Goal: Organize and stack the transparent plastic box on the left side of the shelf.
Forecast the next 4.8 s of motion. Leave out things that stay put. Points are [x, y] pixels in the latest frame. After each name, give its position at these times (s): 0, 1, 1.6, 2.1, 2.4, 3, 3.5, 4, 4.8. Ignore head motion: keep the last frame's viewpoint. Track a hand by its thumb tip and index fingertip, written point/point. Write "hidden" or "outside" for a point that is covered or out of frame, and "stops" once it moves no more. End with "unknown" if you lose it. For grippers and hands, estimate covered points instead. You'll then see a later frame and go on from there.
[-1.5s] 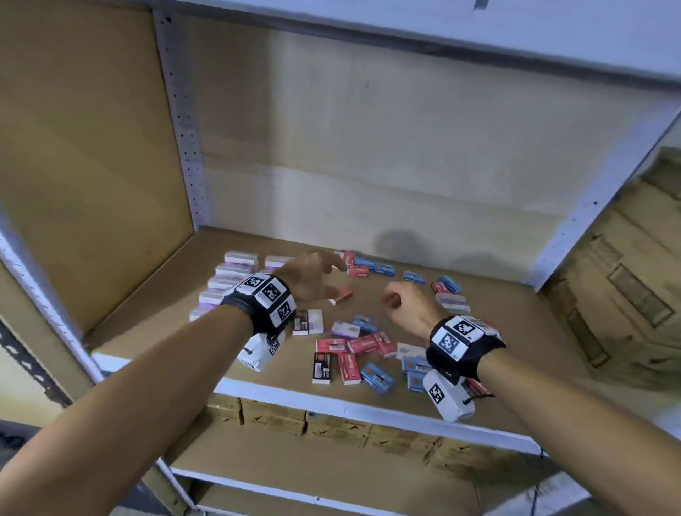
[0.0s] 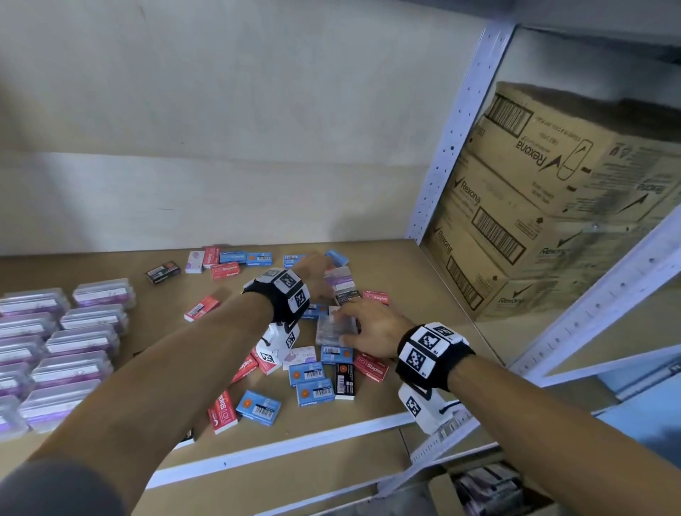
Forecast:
transparent plastic box with purple label: [339, 278] [324, 281] [307, 277] [288, 284] [288, 286] [250, 278] [75, 320] outside outside
transparent plastic box with purple label: [335, 329] [341, 317] [338, 317] [339, 317] [339, 317] [310, 300] [176, 316] [32, 390] [31, 461]
left hand: [332, 294]/[330, 277] [312, 295]/[316, 276] [295, 281]/[299, 270] [279, 287]/[288, 275] [280, 297]/[282, 272] [239, 293]/[243, 271] [90, 315]/[80, 306] outside outside
right hand: [340, 336]/[337, 318] [346, 322]/[343, 301] [345, 321]/[342, 301] [344, 320]/[342, 301] [343, 319]/[341, 301] [317, 306]/[317, 294] [193, 323]/[190, 307] [53, 401]/[54, 374] [41, 468]/[43, 440]

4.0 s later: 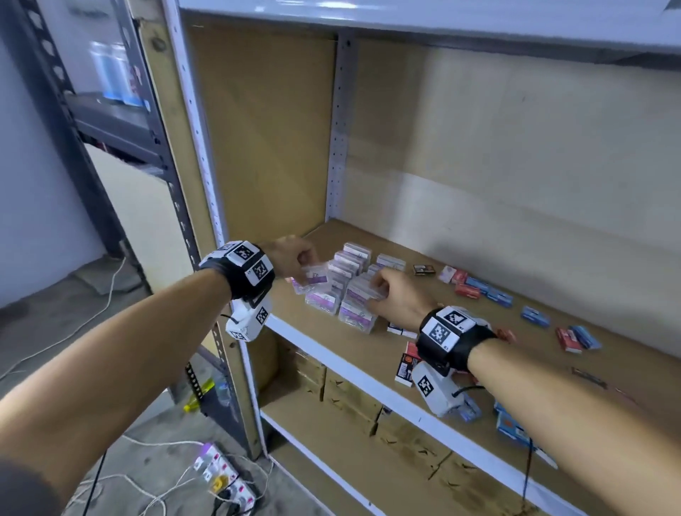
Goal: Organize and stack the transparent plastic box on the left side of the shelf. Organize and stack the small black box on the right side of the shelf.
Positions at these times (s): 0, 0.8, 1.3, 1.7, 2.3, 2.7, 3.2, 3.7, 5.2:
transparent plastic box with purple label: [312, 279] [304, 308] [306, 307] [308, 306] [316, 307] stops
transparent plastic box with purple label: [365, 290] [342, 327] [342, 325] [342, 325] [345, 325] [346, 327] [346, 327] hidden hidden
small black box: [587, 379] [587, 379] [587, 379] [587, 379] [587, 379] [587, 379] [587, 379] [587, 379] [572, 382]
left hand: [304, 285]/[312, 267] [297, 310]/[311, 299] [301, 308]/[314, 300] [300, 309]/[314, 299] [311, 291]/[319, 276] [352, 271]/[357, 261] [438, 276]/[445, 271] [549, 326]/[553, 327] [555, 371]/[561, 376]
right hand: [368, 303]/[373, 290] [344, 333]/[349, 321] [343, 329]/[349, 316] [344, 332]/[349, 318] [352, 328]/[358, 312] [387, 325]/[393, 311] [477, 335]/[485, 323] [611, 406]/[614, 398] [640, 492]/[641, 485]

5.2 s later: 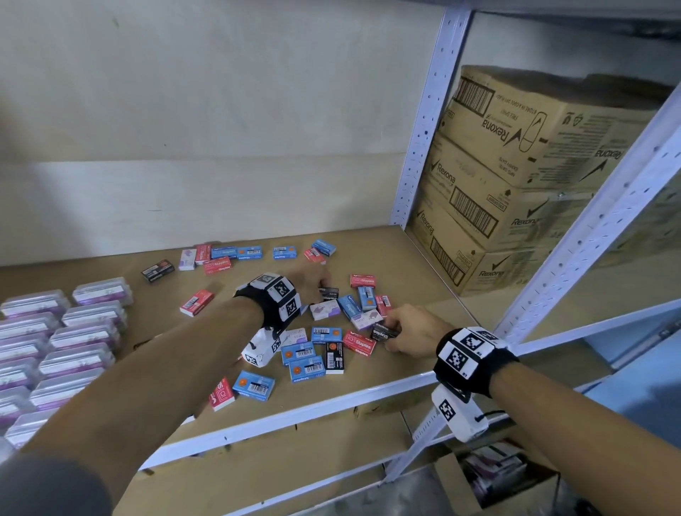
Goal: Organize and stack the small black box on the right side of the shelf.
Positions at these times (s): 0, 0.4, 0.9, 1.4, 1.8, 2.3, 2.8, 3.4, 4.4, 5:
small black box: [329, 293] [336, 281] [361, 282] [364, 282] [383, 265] [393, 270] [389, 269] [389, 267] hidden hidden
small black box: [384, 332] [398, 301] [396, 297] [404, 287] [409, 269] [410, 273] [404, 269] [404, 267] hidden hidden
left hand: [315, 292]/[321, 293] [319, 283]/[323, 286] [350, 283]/[354, 284] [352, 286]/[354, 287] [371, 271]/[374, 275] [380, 275]/[385, 276] [376, 271]/[379, 271] [375, 268]/[378, 270] [304, 252]/[298, 244] [155, 324]/[154, 307]
right hand: [389, 343]/[388, 337] [403, 306]/[401, 304] [399, 299]/[398, 299] [403, 293]/[406, 289] [416, 273]/[409, 269] [417, 275]/[410, 275] [410, 270]/[399, 267] [411, 265]/[402, 264] [336, 251]/[338, 247] [210, 274]/[208, 274]

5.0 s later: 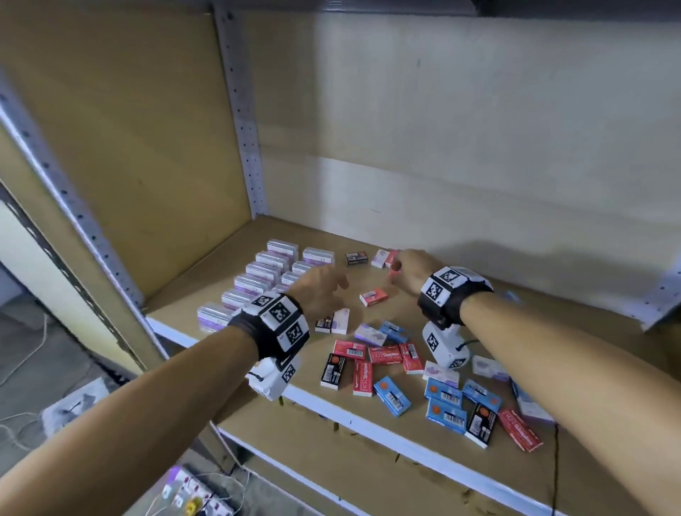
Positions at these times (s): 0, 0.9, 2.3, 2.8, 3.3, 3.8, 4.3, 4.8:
small black box: [356, 257] [353, 257] [380, 275] [409, 295] [409, 321] [414, 317] [499, 332] [579, 393]
small black box: [325, 322] [325, 322] [348, 316] [356, 312] [362, 312] [367, 302] [439, 304] [512, 348]
left hand: [343, 298]/[346, 284] [323, 313]/[318, 304] [350, 320]/[352, 307] [350, 313]/[359, 304] [355, 310]/[365, 300] [357, 296]/[365, 305] [430, 299]/[439, 304] [505, 339]/[516, 344]
right hand: [395, 278]/[394, 278] [364, 259]/[354, 259] [390, 275]/[390, 278] [421, 297]/[417, 301] [422, 325]/[415, 330] [431, 319]/[422, 324] [514, 340]/[497, 334] [603, 405]/[584, 391]

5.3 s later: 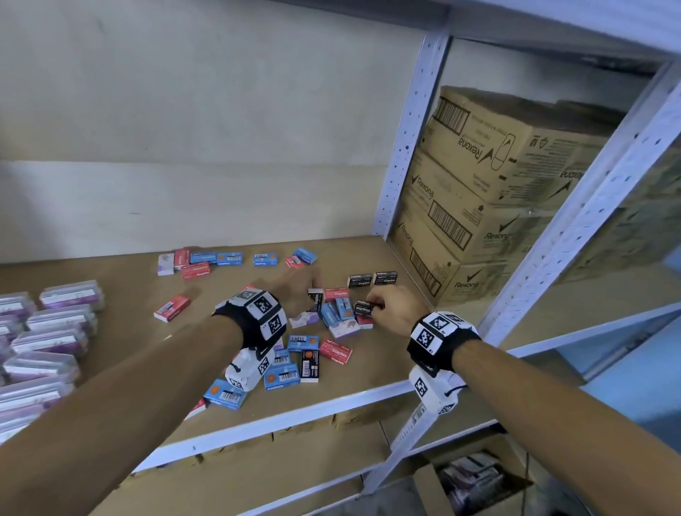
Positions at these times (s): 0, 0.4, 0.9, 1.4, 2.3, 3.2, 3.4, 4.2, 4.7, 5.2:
small black box: [364, 309] [390, 292] [394, 298] [386, 292] [387, 290] hidden hidden [391, 289] stops
small black box: [316, 299] [357, 280] [374, 290] [367, 292] [373, 288] [360, 294] stops
small black box: [153, 412] [153, 412] [153, 412] [153, 412] [153, 412] [153, 412] [153, 412] [153, 412] [169, 397] [187, 373]
small black box: [310, 366] [310, 366] [310, 366] [310, 366] [310, 366] [310, 366] [310, 366] [310, 366] [308, 363] [307, 340]
left hand: [309, 298]/[315, 291] [347, 288]/[354, 285] [368, 288]/[372, 294] [359, 289]/[363, 293] [367, 286]/[367, 288] [291, 272]/[292, 264] [250, 282]/[249, 276] [190, 394]/[183, 369] [171, 419]/[183, 372] [179, 398]/[196, 356]
right hand: [377, 308]/[367, 306] [401, 291]/[394, 283] [407, 297]/[398, 290] [402, 287]/[391, 280] [404, 286]/[392, 279] [342, 270]/[340, 266] [310, 287]/[304, 281] [292, 362]/[296, 351] [302, 388]/[295, 349] [302, 348]/[294, 340]

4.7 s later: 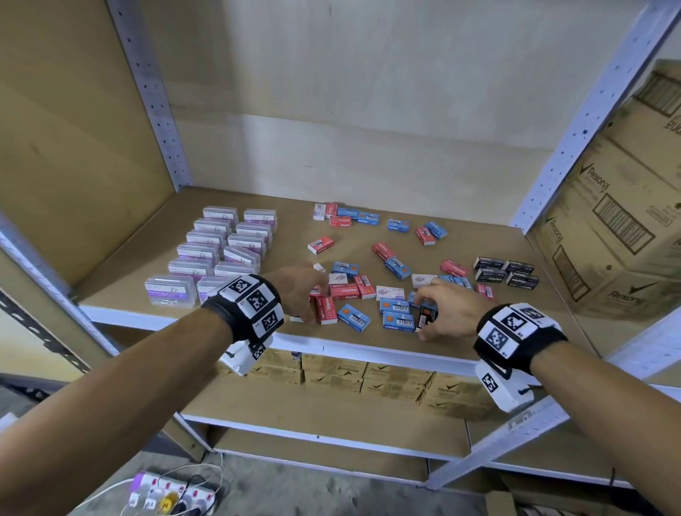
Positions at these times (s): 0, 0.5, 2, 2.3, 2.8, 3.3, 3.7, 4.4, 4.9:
small black box: [311, 306] [325, 294] [356, 274] [356, 274] [368, 278] [381, 272] [454, 262] [519, 290] [516, 289]
small black box: [426, 317] [429, 296] [412, 279] [413, 280] [415, 284] [424, 278] [494, 274] [537, 296] [532, 295]
left hand: [313, 320]/[325, 291] [319, 308]/[336, 282] [349, 270]/[364, 266] [349, 272]/[359, 263] [360, 275]/[371, 277] [371, 272]/[385, 272] [440, 261]/[447, 266] [506, 280]/[510, 284] [506, 281]/[508, 283]
right hand: [417, 334]/[416, 303] [425, 301]/[417, 294] [416, 283]/[413, 271] [419, 278]/[405, 267] [420, 285]/[416, 276] [428, 282]/[422, 278] [509, 281]/[503, 276] [546, 299]/[546, 295] [543, 297]/[536, 292]

